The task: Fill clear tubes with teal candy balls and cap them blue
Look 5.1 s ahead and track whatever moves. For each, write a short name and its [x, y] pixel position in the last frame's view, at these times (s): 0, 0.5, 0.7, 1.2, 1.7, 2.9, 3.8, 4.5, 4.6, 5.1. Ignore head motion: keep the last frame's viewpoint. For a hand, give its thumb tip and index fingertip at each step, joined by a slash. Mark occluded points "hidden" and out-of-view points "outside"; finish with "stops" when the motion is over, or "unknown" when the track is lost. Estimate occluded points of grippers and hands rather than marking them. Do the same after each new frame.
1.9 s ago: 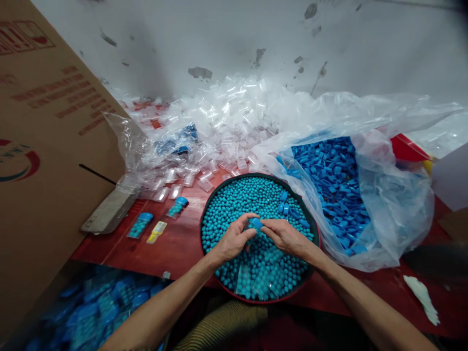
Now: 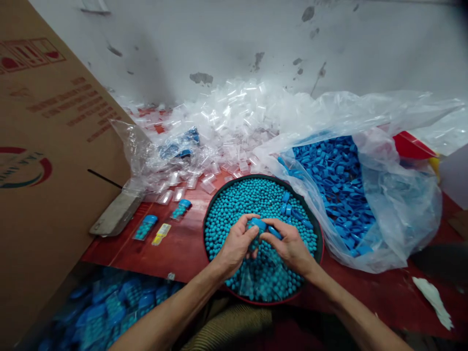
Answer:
clear tube of teal candy balls: [253, 240] [252, 245] [253, 240] [255, 237] [255, 239] [151, 253] [147, 258] stops
blue plastic cap: [257, 225] [258, 231] [259, 233] [258, 227] [259, 225] hidden [161, 259] stops
blue plastic cap: hidden hidden hidden hidden hidden hidden [285, 207] [267, 217] stops
left hand: [260, 226]/[259, 219] [263, 238]/[263, 225] [264, 240]/[262, 226] [261, 234]/[259, 219] [263, 233]/[263, 218] [193, 217]/[189, 204] [267, 219]/[263, 217] [266, 225]/[266, 217] [266, 225]/[267, 218] [266, 224]/[264, 211]
right hand: [261, 238]/[258, 225] [268, 237]/[259, 233] [266, 237]/[258, 233] [270, 221]/[267, 207] [253, 254]/[258, 216] [292, 254]/[286, 239] [286, 211]/[290, 210] [273, 220]/[269, 220] [271, 223]/[262, 220] [271, 219]/[265, 213]

